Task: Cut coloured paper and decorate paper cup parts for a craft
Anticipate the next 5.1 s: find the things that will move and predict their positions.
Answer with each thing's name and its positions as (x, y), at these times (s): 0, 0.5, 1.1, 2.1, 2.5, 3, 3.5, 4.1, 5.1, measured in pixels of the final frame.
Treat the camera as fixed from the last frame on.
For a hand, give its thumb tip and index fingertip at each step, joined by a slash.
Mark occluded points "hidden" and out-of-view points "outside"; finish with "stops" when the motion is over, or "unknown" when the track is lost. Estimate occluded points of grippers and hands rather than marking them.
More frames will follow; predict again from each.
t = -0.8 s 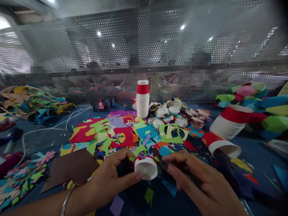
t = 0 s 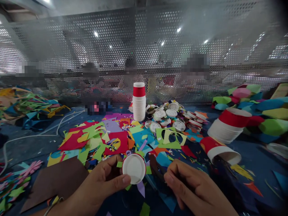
white cup-base turtle with coloured paper limbs: (134, 169) (135, 171) (139, 175) (135, 159) (140, 159) (142, 144) outside outside outside
clear pen with black grip: (148, 177) (148, 177) (148, 177) (148, 177) (148, 177) (148, 177) (148, 177) (148, 177) (204, 174)
left hand: (132, 176)/(130, 171) (130, 180)/(127, 173) (135, 190)/(128, 177) (130, 165)/(129, 165) (140, 163)/(133, 165) (140, 149)/(136, 146) outside (138, 167)/(140, 168) (142, 168)/(144, 168)
right hand: (165, 170)/(174, 189) (161, 175)/(164, 187) (156, 177)/(156, 180) (158, 183)/(160, 192) (159, 196)/(159, 205) (163, 188)/(163, 194) (164, 174)/(167, 180) (161, 181)/(162, 186) (187, 178)/(183, 191)

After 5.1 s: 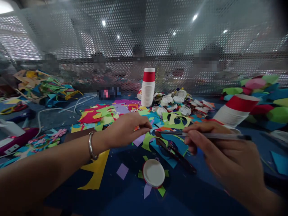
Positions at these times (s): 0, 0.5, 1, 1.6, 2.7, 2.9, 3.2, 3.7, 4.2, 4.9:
clear pen with black grip: (205, 136) (198, 162) (190, 164) (190, 166) (199, 169) (196, 168) (194, 168) (201, 176) (188, 167) (181, 163)
left hand: (152, 132)/(153, 134) (148, 187)/(155, 155) (149, 191)/(156, 161) stops
right hand: (190, 132)/(185, 143) (175, 156)/(173, 162) (171, 158)/(168, 162) (169, 159)/(166, 165) (175, 160)/(176, 170) (173, 159)/(170, 166) (172, 159)/(168, 164) (174, 170)/(170, 166) (164, 160)/(161, 166) (162, 159)/(159, 164)

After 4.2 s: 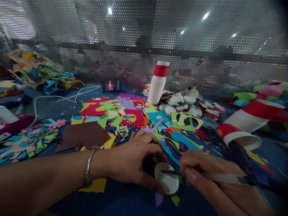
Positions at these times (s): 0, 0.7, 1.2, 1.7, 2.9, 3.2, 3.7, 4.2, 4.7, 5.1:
clear pen with black grip: (211, 177) (201, 171) (209, 180) (215, 186) (206, 179) (204, 179) (206, 182) (207, 180) (203, 174) (203, 178)
right hand: (185, 167)/(181, 174) (182, 165)/(179, 171) (190, 169)/(183, 175) (188, 175)/(184, 181) (185, 168)/(181, 179) (185, 169)/(180, 180) (187, 170)/(182, 181) (185, 173)/(186, 187) (186, 164)/(182, 179) (183, 170)/(182, 183)

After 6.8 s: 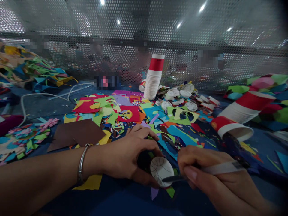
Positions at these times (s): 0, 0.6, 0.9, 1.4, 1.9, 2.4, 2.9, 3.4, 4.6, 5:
clear pen with black grip: (204, 172) (202, 173) (205, 172) (214, 172) (214, 173) (214, 173) (210, 172) (212, 174) (220, 177) (209, 168)
right hand: (183, 164)/(188, 181) (181, 163)/(183, 179) (183, 164)/(185, 178) (189, 164)/(193, 181) (188, 162)/(191, 179) (189, 164)/(191, 181) (189, 164)/(189, 179) (189, 163)/(187, 176) (191, 164)/(191, 178) (187, 160)/(186, 171)

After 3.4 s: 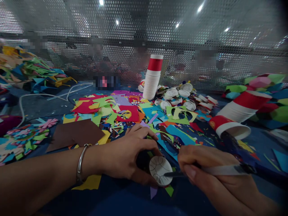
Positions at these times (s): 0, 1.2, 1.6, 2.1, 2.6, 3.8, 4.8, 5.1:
clear pen with black grip: (210, 172) (217, 174) (207, 166) (209, 164) (212, 170) (208, 170) (210, 170) (213, 172)
right hand: (187, 161)/(185, 174) (189, 163)/(189, 176) (185, 158)/(184, 169) (187, 154)/(186, 165) (188, 160)/(189, 174) (187, 163)/(187, 179) (187, 159)/(187, 173) (188, 161)/(188, 175)

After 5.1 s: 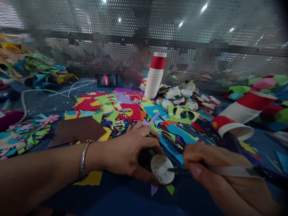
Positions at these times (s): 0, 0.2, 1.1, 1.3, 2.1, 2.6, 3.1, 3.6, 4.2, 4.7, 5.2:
clear pen with black grip: (216, 171) (217, 172) (218, 175) (219, 175) (202, 170) (197, 163) (201, 161) (214, 169) (219, 172) (218, 171) (201, 167)
right hand: (191, 160)/(190, 173) (190, 160)/(189, 173) (192, 162)/(191, 175) (191, 163)/(191, 176) (184, 162)/(182, 175) (178, 156)/(177, 168) (180, 155)/(179, 162) (188, 156)/(185, 165) (191, 160)/(191, 172) (189, 159)/(192, 173) (181, 160)/(177, 169)

